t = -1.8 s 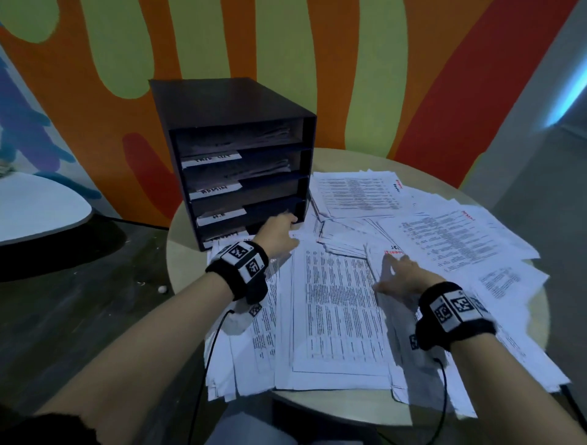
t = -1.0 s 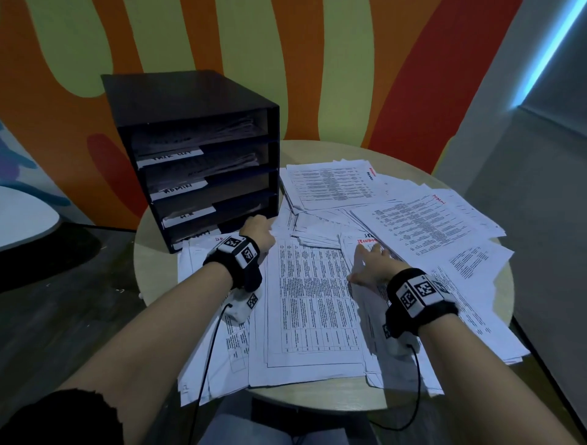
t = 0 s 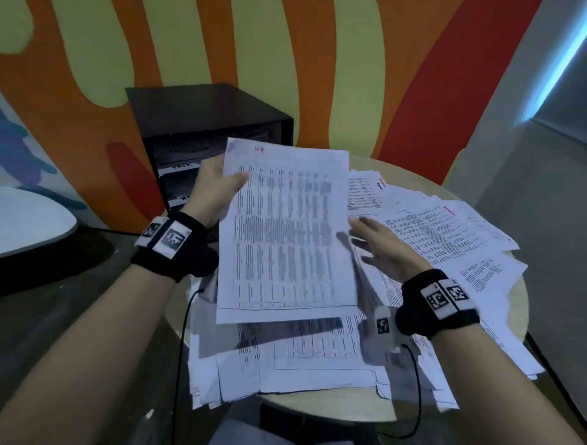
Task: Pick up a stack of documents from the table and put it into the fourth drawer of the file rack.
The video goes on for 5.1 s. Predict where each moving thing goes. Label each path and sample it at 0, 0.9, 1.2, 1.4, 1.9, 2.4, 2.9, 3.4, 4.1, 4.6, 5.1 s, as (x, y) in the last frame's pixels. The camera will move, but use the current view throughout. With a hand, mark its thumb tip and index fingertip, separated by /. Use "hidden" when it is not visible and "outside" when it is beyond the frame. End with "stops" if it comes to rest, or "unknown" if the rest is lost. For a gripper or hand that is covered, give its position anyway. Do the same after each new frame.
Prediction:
stack of printed HR documents: (286, 232) (367, 272) (373, 259) (369, 260) (336, 235) (366, 254) (377, 261) (378, 267) (348, 238) (355, 211) (366, 238)
left hand: (247, 173)/(255, 162) (289, 255)/(290, 250) (255, 197)/(264, 202) (232, 157)/(239, 156) (280, 175)/(281, 182) (286, 220)/(274, 209) (276, 250)/(272, 246) (244, 126)/(253, 135) (305, 174)/(306, 168) (306, 169)/(304, 165) (224, 246)/(223, 244)
right hand: (345, 221)/(355, 222) (407, 268)/(410, 264) (414, 267)/(415, 257) (413, 267)/(409, 255) (392, 225)/(381, 222) (406, 245)/(408, 238) (416, 252)/(421, 247) (420, 258)/(422, 252) (382, 221)/(383, 223) (376, 214)/(382, 202) (403, 239)/(406, 233)

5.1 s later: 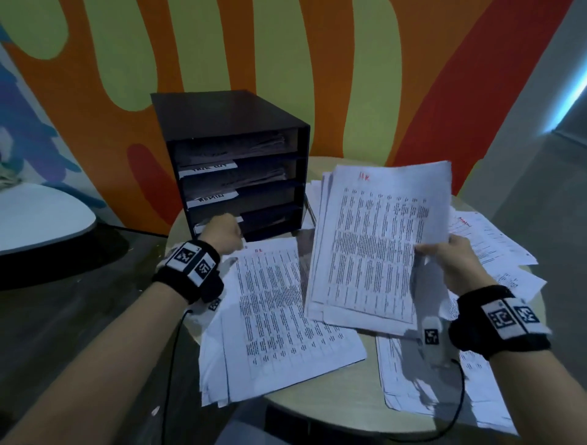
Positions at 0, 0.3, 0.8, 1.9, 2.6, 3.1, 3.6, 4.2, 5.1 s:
stack of printed HR documents: (378, 246) (367, 269) (368, 269) (344, 248) (364, 267) (363, 267) (363, 268) (376, 259) (363, 195)
left hand: (237, 247)/(236, 245) (226, 278)/(230, 257) (250, 207)/(245, 196) (295, 197)/(288, 193) (227, 273)/(220, 251) (217, 255)/(220, 261) (270, 261)/(264, 239) (216, 123)/(220, 120) (311, 148)/(310, 134)
right hand: (416, 248)/(419, 242) (407, 269)/(412, 263) (407, 269)/(415, 261) (400, 211)/(392, 231) (401, 258)/(405, 252) (400, 258)/(406, 252) (402, 258)/(409, 251) (418, 253)/(422, 247) (411, 187)/(406, 173)

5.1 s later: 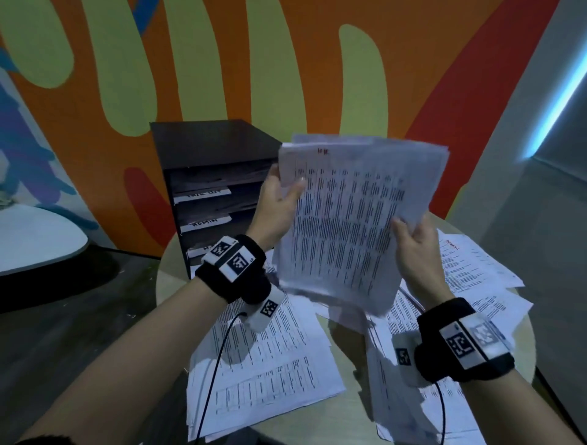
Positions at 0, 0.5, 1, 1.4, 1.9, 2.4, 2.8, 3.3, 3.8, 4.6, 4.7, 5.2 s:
stack of printed HR documents: (350, 223) (344, 237) (345, 310) (344, 310) (346, 308) (326, 283) (333, 304) (337, 304) (337, 305) (350, 300) (354, 298) (326, 304)
left hand: (301, 178)/(299, 165) (294, 227)/(292, 216) (200, 289)/(195, 273) (219, 285)/(214, 283) (216, 210)/(224, 211) (266, 241)/(268, 247) (284, 268)/(275, 258) (203, 284)/(210, 276) (228, 255)/(226, 246) (199, 187)/(200, 184) (204, 183)/(204, 179) (267, 249)/(273, 255)
right hand: (395, 216)/(390, 202) (373, 247)/(374, 241) (376, 295)/(382, 291) (375, 297)/(382, 291) (382, 297)/(389, 290) (370, 270)/(366, 268) (370, 282)/(371, 272) (372, 281)/(375, 275) (372, 281)/(376, 274) (389, 285)/(394, 275) (389, 283)/(393, 273) (390, 285)/(390, 280)

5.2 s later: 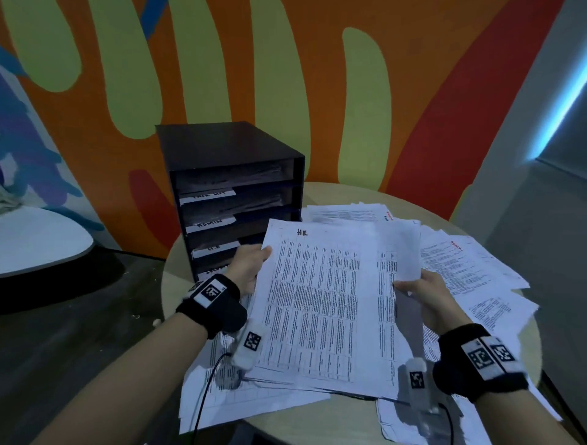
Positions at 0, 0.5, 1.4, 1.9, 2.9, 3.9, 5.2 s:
stack of printed HR documents: (330, 305) (337, 321) (327, 329) (335, 333) (335, 337) (337, 348) (329, 344)
left hand: (271, 249)/(276, 256) (288, 266)/(283, 258) (285, 272)/(277, 247) (296, 280)/(295, 267) (308, 307)/(269, 273) (314, 319)/(282, 271) (300, 293)/(291, 278)
right hand: (394, 286)/(394, 281) (404, 298)/(403, 291) (401, 294)/(404, 289) (398, 288)/(400, 282) (398, 287)/(401, 281) (403, 286)/(406, 279) (412, 323)/(412, 312)

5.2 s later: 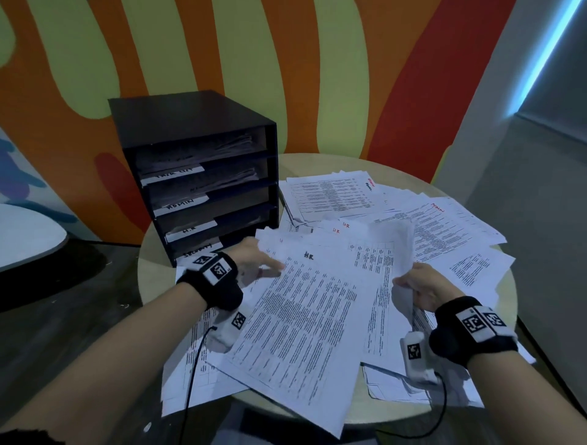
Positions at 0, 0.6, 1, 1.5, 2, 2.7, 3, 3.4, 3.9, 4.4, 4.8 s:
stack of printed HR documents: (316, 314) (318, 290) (324, 290) (336, 277) (353, 190) (362, 212) (342, 227) (333, 256) (334, 262) (333, 263) (343, 268)
left hand: (283, 267)/(273, 253) (262, 236)/(262, 232) (282, 237)/(285, 236) (308, 234)/(294, 222) (311, 164)/(299, 145) (211, 241)/(204, 246) (199, 290)/(180, 271) (211, 291)/(197, 278) (228, 284)/(206, 280) (234, 286)/(212, 276) (219, 194)/(219, 198)
right hand: (396, 285)/(396, 276) (394, 273)/(394, 264) (378, 251)/(373, 260) (377, 256)/(383, 250) (391, 178)/(401, 162) (385, 215)/(392, 201) (368, 227)/(376, 217) (364, 245)/(370, 235) (367, 252)/(372, 241) (366, 253)/(371, 244) (374, 256)/(381, 249)

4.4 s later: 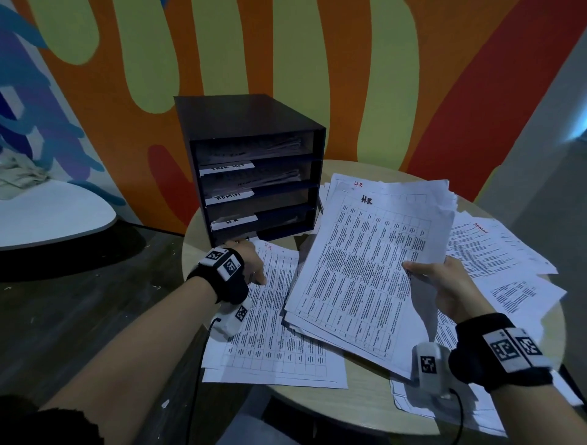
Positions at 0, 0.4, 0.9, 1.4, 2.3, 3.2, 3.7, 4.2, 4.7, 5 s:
stack of printed HR documents: (367, 271) (375, 277) (345, 252) (342, 265) (341, 215) (331, 234) (325, 230) (336, 250) (314, 237) (286, 225)
left hand: (267, 279)/(248, 267) (268, 191)/(266, 195) (297, 181)/(301, 178) (314, 197)/(316, 200) (338, 161)/(351, 161) (286, 222)/(284, 214) (287, 227)/(277, 219) (207, 147)/(194, 111) (217, 153)/(213, 133) (219, 158)/(213, 136)
right hand: (403, 265)/(408, 256) (410, 269)/(417, 263) (396, 246)/(396, 241) (374, 242)/(384, 239) (380, 181)/(385, 137) (383, 236)/(389, 221) (361, 253)/(364, 236) (385, 266)/(384, 256) (341, 257)/(343, 252) (299, 237)/(307, 239)

